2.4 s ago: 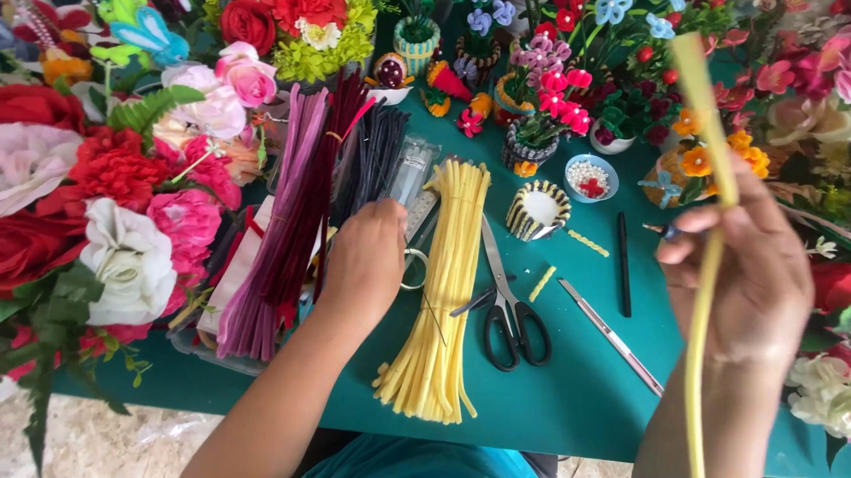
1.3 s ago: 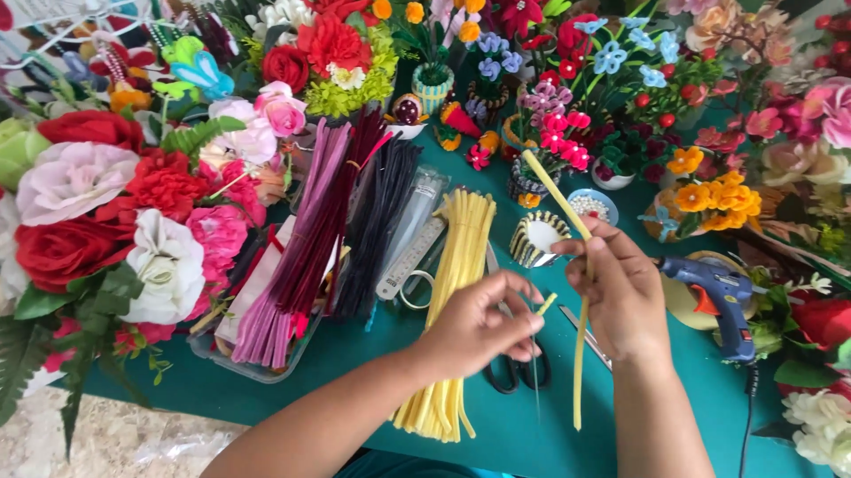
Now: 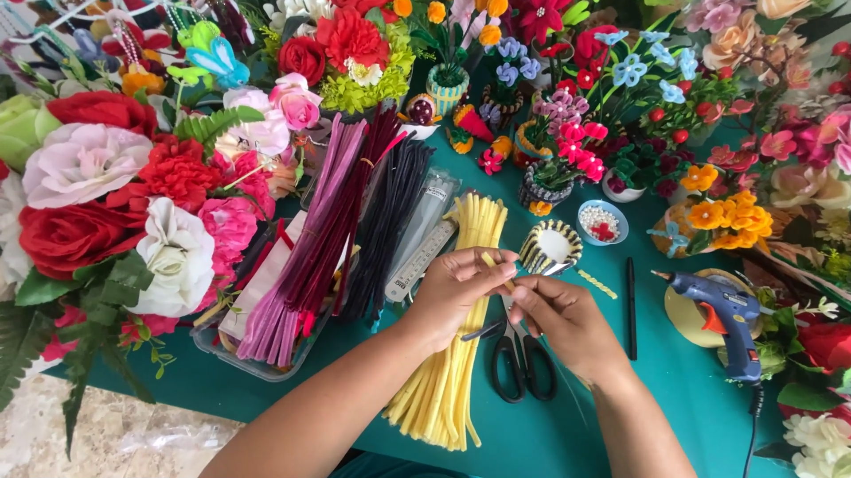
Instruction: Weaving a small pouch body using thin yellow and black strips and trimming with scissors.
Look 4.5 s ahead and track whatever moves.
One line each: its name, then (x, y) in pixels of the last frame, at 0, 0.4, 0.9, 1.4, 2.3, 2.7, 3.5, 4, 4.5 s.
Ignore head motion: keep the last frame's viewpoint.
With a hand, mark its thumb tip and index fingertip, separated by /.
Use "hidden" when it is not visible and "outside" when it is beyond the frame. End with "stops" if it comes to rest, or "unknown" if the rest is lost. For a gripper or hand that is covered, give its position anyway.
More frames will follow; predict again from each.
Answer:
long yellow pipe cleaner: (509, 284) (543, 272) (544, 260) (528, 273) (531, 274) (531, 276) (560, 296) (565, 297) hidden
thin green floral wire: (553, 361) (505, 328) (523, 371) (522, 378) (525, 380) (526, 382) (524, 386) (524, 387) (531, 387)
left hand: (517, 268)/(517, 255) (501, 253)/(503, 238) (531, 286)/(529, 273) (530, 286)/(522, 272) (529, 286)/(526, 275) (527, 288)/(525, 280) (528, 294)/(530, 277) (531, 295)/(532, 279) (521, 275)/(526, 270)
right hand: (520, 289)/(501, 300) (556, 283)/(543, 288) (557, 262)/(551, 273) (537, 267)/(526, 273) (544, 268)/(538, 271) (545, 271)/(539, 275) (525, 276)/(524, 280) (532, 272)/(525, 282) (530, 280)/(523, 286)

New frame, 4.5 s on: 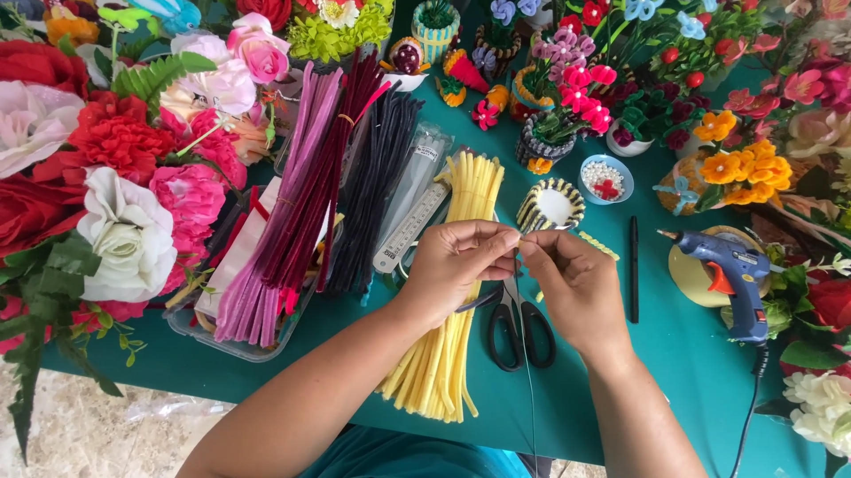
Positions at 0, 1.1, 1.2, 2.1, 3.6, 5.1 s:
long yellow pipe cleaner: hidden (524, 320) (516, 334) (489, 353) (512, 240) (504, 355)
thin green floral wire: (527, 358) (518, 361) (521, 376) (523, 353) (555, 366) (548, 360)
left hand: (517, 241)/(522, 235) (482, 204)/(492, 207) (486, 211)/(494, 214) (497, 222)/(505, 228) (504, 234)/(512, 222) (496, 227)/(507, 222)
right hand: (527, 246)/(519, 251) (516, 247)/(499, 248) (505, 238)/(483, 240) (521, 240)/(480, 247) (504, 250)/(510, 244) (497, 270)/(479, 278)

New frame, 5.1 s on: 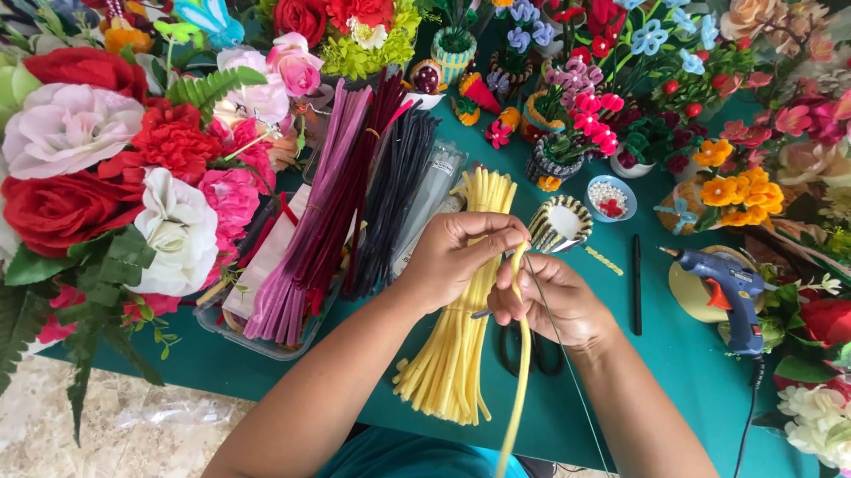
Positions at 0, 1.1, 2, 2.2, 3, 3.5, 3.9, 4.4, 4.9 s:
long yellow pipe cleaner: (524, 356) (506, 346) (525, 339) (549, 321) (574, 262) (574, 285) (751, 239) (731, 278) (766, 228)
left hand: (522, 235)/(531, 231) (502, 217)/(507, 219) (503, 214)/(503, 220) (511, 218)/(511, 228) (526, 237)/(528, 243) (480, 245)/(507, 250) (541, 272)/(525, 257) (499, 226)/(501, 222) (516, 241)/(526, 248)
right hand: (517, 276)/(499, 284) (577, 306)/(560, 328) (503, 261)/(492, 260) (534, 250)/(520, 247) (531, 267)/(529, 261) (533, 295)/(533, 306) (589, 267)/(572, 258) (544, 237)/(537, 230) (587, 223)/(577, 216)

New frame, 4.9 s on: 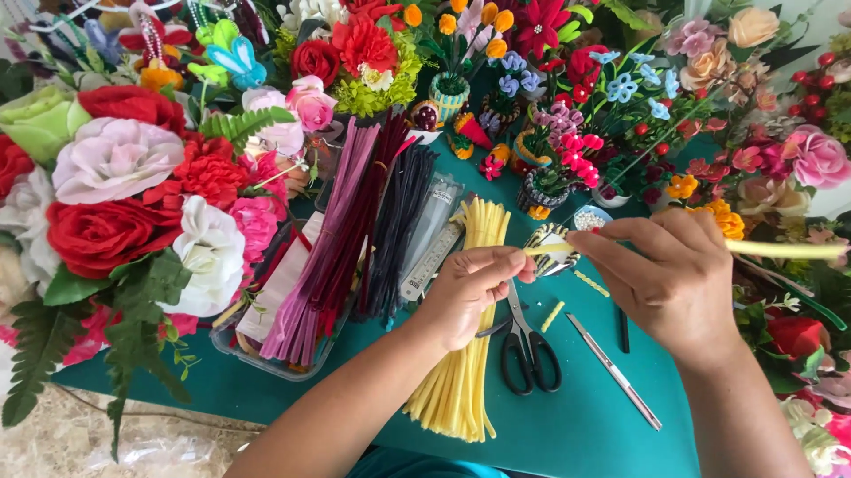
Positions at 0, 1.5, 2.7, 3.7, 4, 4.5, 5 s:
long yellow pipe cleaner: (731, 247) (395, 175) (373, 203) (388, 167) (412, 157) (386, 178) (416, 141)
thin green floral wire: hidden hidden (495, 175) (478, 175) (497, 156) (490, 168) (516, 164)
left hand: (518, 262)/(528, 269) (518, 248)/(516, 239) (508, 247)/(513, 230) (510, 253)/(510, 225) (516, 252)/(519, 233) (515, 251)/(516, 233) (516, 251)/(521, 241)
right hand: (582, 245)/(573, 238) (513, 264)/(526, 249) (508, 267)/(499, 257) (499, 277)/(505, 267) (495, 280)/(494, 274) (500, 275)/(506, 266) (502, 282)/(499, 277)

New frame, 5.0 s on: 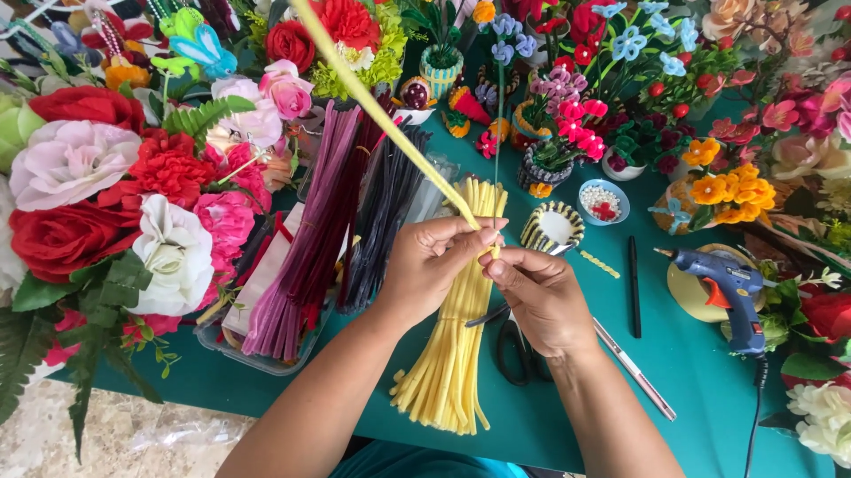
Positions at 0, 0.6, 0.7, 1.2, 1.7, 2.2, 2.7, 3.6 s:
long yellow pipe cleaner: (386, 122) (343, 152) (395, 120) (375, 138) (377, 139) (374, 119) (416, 113) (368, 128)
thin green floral wire: (497, 139) (488, 128) (485, 127) (552, 125) (546, 128) (487, 125) stops
left hand: (496, 236)/(503, 225) (491, 232)/(496, 221) (493, 230)/(498, 219) (504, 251)/(512, 243) (505, 249)/(511, 247) (485, 223)/(499, 225) (485, 233)/(496, 225) (501, 240)/(500, 228)
right hand: (491, 268)/(488, 262) (495, 255)/(484, 258) (503, 249)/(488, 252) (501, 254)/(495, 262) (499, 262)/(496, 263) stops

